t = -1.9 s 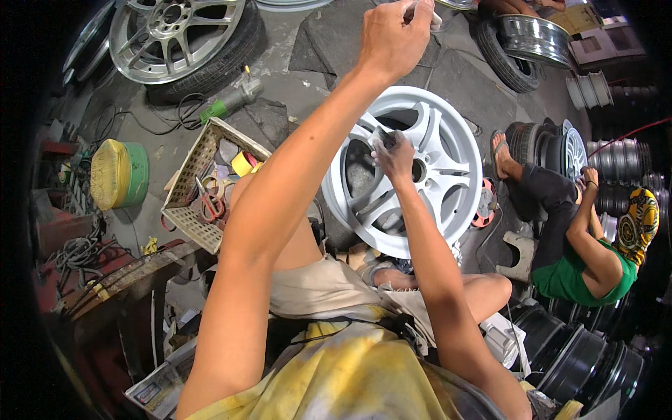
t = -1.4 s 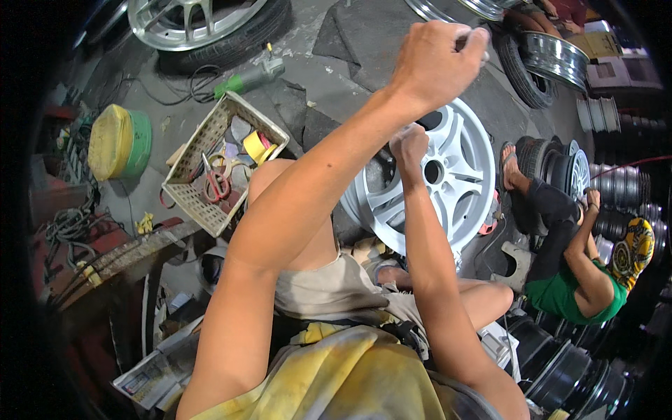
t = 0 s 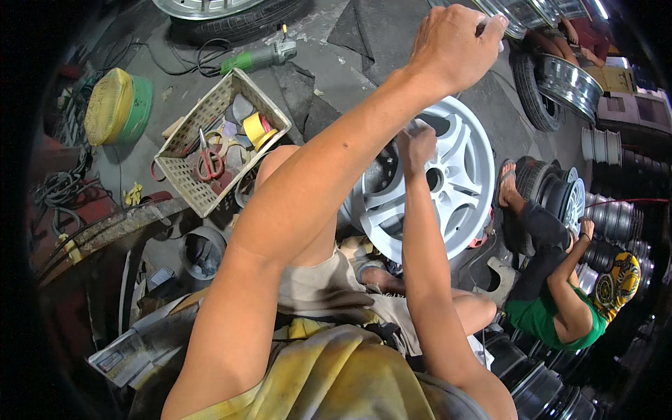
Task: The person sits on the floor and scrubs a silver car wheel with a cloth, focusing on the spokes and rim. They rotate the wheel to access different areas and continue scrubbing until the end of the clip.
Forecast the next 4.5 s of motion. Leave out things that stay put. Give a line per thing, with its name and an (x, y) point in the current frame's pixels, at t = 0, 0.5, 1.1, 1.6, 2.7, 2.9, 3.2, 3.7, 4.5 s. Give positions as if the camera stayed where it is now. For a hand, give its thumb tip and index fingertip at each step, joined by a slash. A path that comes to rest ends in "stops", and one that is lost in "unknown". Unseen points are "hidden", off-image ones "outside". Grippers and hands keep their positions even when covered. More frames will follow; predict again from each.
small gray scrubbing pad: (411, 128) hidden hidden (417, 133) (397, 134) (401, 130) stops
left hand: (502, 26)/(491, 45) (512, 43)/(495, 61) (505, 45)/(488, 58) (505, 37)/(486, 49) (505, 39)/(485, 50) (503, 38)/(482, 49) (508, 47)/(488, 55) (494, 31)/(476, 42) (495, 32)/(476, 41)
right hand: (395, 123)/(406, 128) (397, 119)/(406, 125) (396, 115)/(407, 118) (400, 131)/(410, 132) (388, 137)/(398, 132) (388, 129)/(400, 128) (391, 121)/(402, 124) (393, 122)/(403, 126) (391, 128)/(402, 130)

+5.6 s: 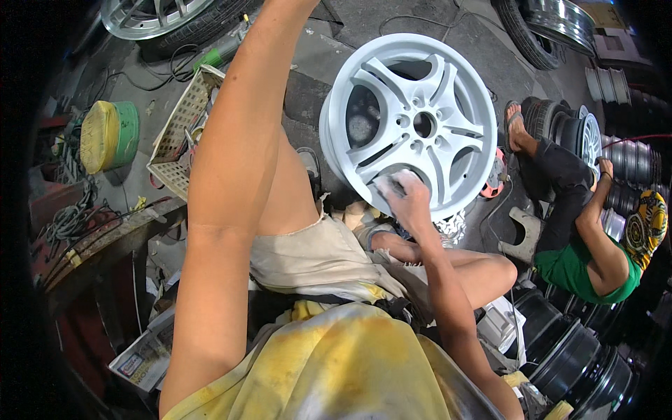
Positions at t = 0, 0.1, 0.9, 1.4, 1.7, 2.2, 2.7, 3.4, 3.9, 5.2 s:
small gray scrubbing pad: (392, 184) (387, 184) (401, 150) (364, 157) (365, 154) (373, 154) (363, 158) (364, 157) (370, 158) (361, 149)
right hand: (387, 184)/(395, 177) (379, 183)/(386, 176) (401, 169)/(387, 151) (379, 177)/(360, 159) (376, 172)/(360, 158) (382, 175)/(366, 156) (375, 179)/(360, 161) (375, 176)/(360, 157) (381, 178)/(362, 159) (370, 162)/(363, 155)

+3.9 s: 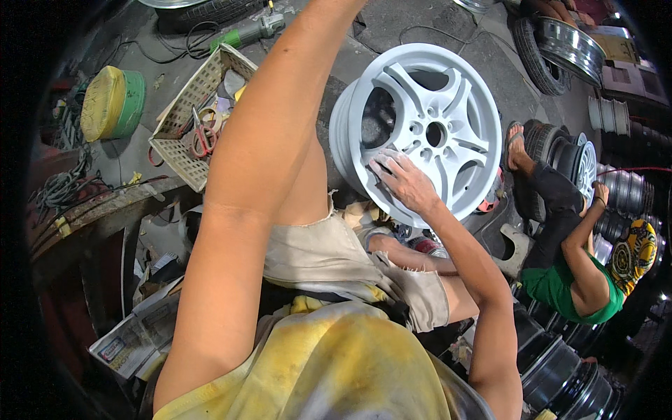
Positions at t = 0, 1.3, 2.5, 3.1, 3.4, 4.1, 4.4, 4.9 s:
small gray scrubbing pad: (379, 161) (373, 151) (391, 164) (442, 158) (398, 180) (384, 181) (384, 177) (376, 169)
right hand: (387, 181)/(372, 161) (379, 164)/(374, 157) (391, 189)/(379, 172) (433, 174)/(427, 156) (391, 181)/(394, 177) (373, 181)/(384, 176) (371, 178)/(381, 173) (368, 176)/(376, 172)

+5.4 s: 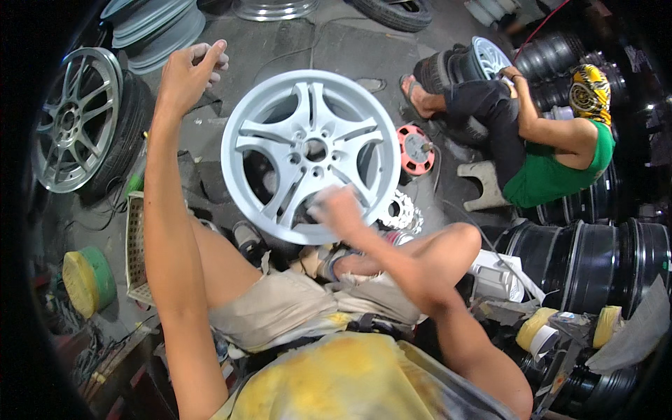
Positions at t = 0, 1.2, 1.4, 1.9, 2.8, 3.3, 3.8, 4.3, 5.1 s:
small gray scrubbing pad: (318, 206) (410, 170) (410, 171) (428, 169) (444, 175) (439, 179) (430, 179) (431, 179) (425, 179)
left hand: (225, 43)/(221, 60) (294, 200)/(271, 185) (313, 199)/(292, 188) (352, 238)/(342, 230) (339, 203)/(367, 189) (326, 247)/(340, 224) (270, 215)/(271, 202) (298, 181)/(280, 181) (289, 173)/(290, 172)
right hand: (312, 211)/(318, 204) (402, 171)/(410, 170) (401, 173)/(410, 171) (420, 168)/(428, 168) (438, 173)/(443, 175) (433, 178)/(439, 173) (423, 179)/(431, 174) (424, 180)/(432, 176) (418, 181)/(426, 175)

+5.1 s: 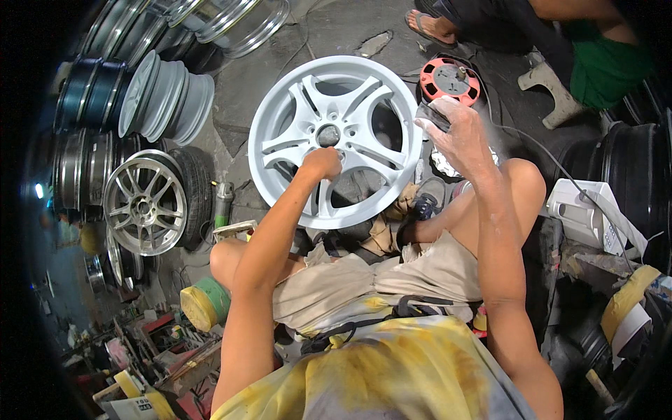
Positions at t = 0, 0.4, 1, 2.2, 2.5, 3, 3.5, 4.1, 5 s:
small gray scrubbing pad: (433, 117) (436, 118) (434, 121) (355, 150) (355, 151) (351, 155) (346, 144) (339, 141) (370, 116)
left hand: (331, 162)/(337, 159) (331, 148)/(340, 152) (354, 134)/(358, 142) (338, 153)/(343, 159) (342, 155)/(343, 158) (342, 160)/(339, 172) (337, 144)/(341, 155) (332, 145)/(336, 156) (367, 113)/(366, 123)
right hand: (423, 123)/(433, 111) (427, 123)/(435, 113) (427, 125)/(433, 114) (360, 158)/(352, 150) (359, 157)/(359, 153) (355, 161)/(357, 156) (355, 149)/(349, 140) (347, 147)/(345, 142) (381, 118)/(370, 107)

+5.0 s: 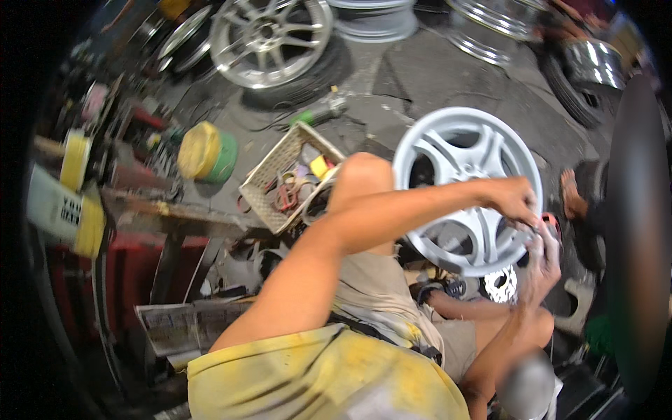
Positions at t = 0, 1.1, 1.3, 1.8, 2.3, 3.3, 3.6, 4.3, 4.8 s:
small gray scrubbing pad: (533, 228) (508, 143) (611, 216) (590, 267) (574, 256) (583, 193) (531, 142) (481, 101) (487, 106)
yellow masking tape roll: hidden hidden hidden (445, 410) (445, 410) (528, 383) (564, 364) (453, 266) (541, 219)
left hand: (534, 225)/(525, 226) (525, 165)/(529, 153) (616, 221)/(615, 216) (596, 267)/(594, 259) (582, 255)/(577, 248) (588, 187)/(585, 185) (538, 148)/(536, 152) (486, 100)/(485, 104) (492, 104)/(492, 105)
right hand: (539, 239)/(540, 225) (600, 240)/(598, 224) (613, 236)/(607, 220) (479, 350)/(479, 350) (449, 342)/(453, 343) (384, 373)/(381, 374) (534, 355)/(538, 356) (457, 255)/(445, 258) (530, 194)/(524, 198)

